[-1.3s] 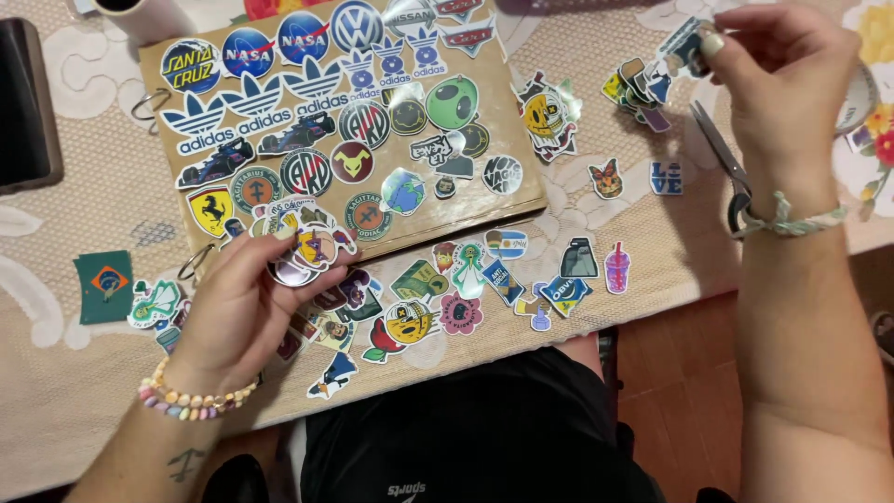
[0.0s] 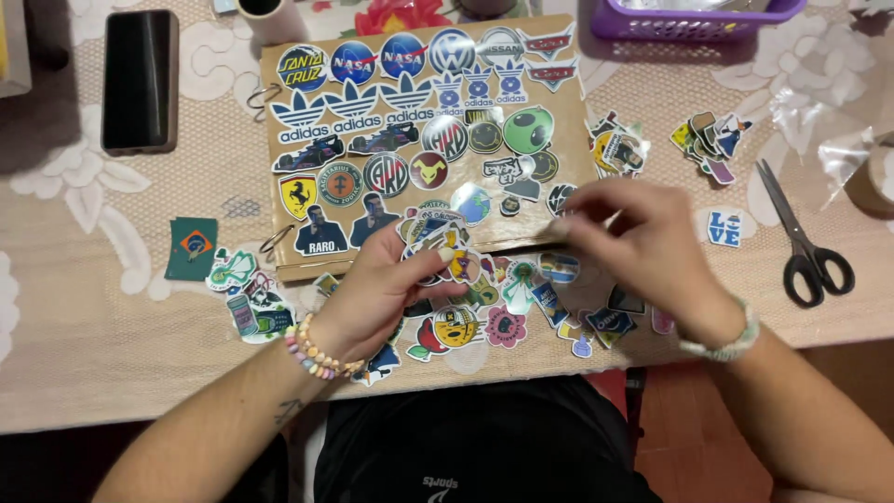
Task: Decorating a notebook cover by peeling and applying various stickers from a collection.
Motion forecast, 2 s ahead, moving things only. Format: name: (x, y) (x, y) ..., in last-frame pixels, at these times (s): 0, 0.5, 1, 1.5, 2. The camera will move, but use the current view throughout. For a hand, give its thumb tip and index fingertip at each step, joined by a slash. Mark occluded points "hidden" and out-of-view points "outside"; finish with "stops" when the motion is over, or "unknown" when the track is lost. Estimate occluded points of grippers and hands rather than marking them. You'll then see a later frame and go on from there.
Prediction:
stack of assorted stickers: (434, 245) (410, 238) (379, 247) (426, 239) (410, 236)
yellow and purple cartoon sticker: (455, 261) (613, 156) (626, 134) stops
maroon and white sticker: hidden (423, 250) (394, 260) (452, 253) (683, 116)
left hand: (451, 255)/(453, 236) (432, 251)/(434, 224) (393, 259)/(402, 241) (439, 245)/(438, 217) (424, 247)/(431, 229)
right hand: (553, 225)/(557, 206) (631, 173)/(634, 160) (508, 183)/(471, 165) (460, 249)/(470, 233) (700, 107)/(708, 94)

